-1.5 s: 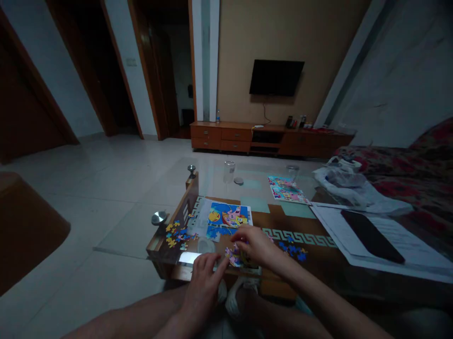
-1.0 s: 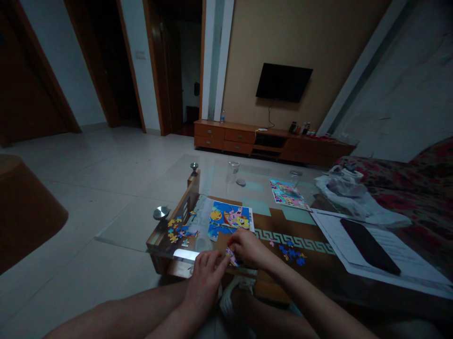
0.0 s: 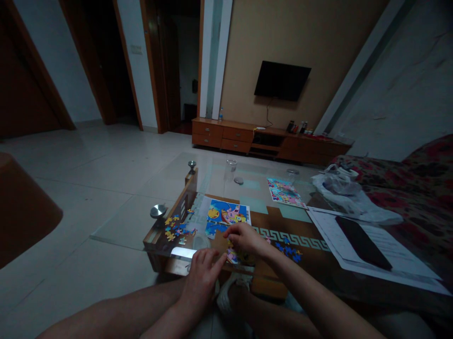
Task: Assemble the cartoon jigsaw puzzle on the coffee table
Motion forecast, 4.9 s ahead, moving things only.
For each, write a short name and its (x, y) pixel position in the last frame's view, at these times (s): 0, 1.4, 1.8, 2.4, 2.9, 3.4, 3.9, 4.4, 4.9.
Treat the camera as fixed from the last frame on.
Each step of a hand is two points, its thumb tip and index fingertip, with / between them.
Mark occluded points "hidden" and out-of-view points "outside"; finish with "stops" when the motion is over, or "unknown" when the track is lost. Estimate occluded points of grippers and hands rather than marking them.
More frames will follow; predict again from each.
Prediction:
small pink jigsaw piece: (229, 240) (226, 248) stops
right hand: (232, 239)/(225, 239) (229, 243)/(228, 248) (230, 244)/(229, 248) (230, 244)/(227, 249) (230, 245)/(228, 248) (237, 234)/(232, 234) (258, 252)/(250, 248) (256, 252)/(250, 248) (261, 254)/(253, 250)

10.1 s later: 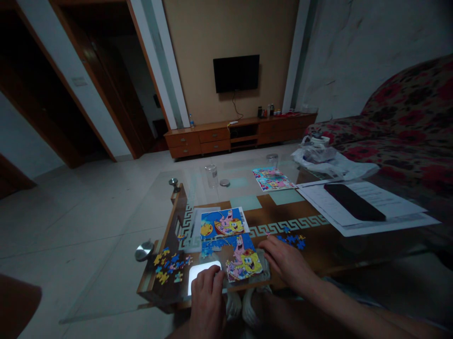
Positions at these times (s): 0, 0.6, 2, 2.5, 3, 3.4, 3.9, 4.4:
left hand: (213, 294)/(225, 273) (213, 293)/(225, 275) (215, 292)/(226, 282) (217, 290)/(227, 283) (216, 291)/(227, 283) (214, 292)/(224, 269) stops

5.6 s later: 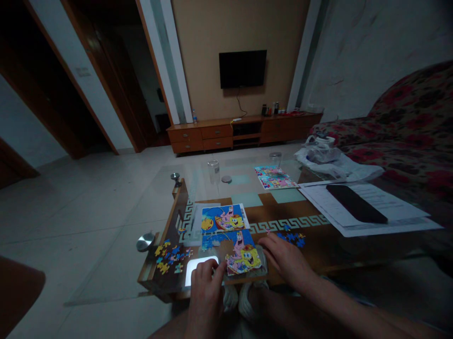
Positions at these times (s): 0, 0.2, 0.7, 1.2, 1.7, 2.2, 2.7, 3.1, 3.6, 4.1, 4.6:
right hand: (266, 249)/(259, 248) (266, 249)/(258, 248) (266, 250)/(258, 248) (266, 250)/(259, 248) (266, 250)/(259, 248) (265, 249)/(259, 248) (266, 250)/(259, 248) (265, 249)/(259, 248) (276, 235)/(269, 236) (308, 226)/(301, 224) (305, 239)/(300, 237)

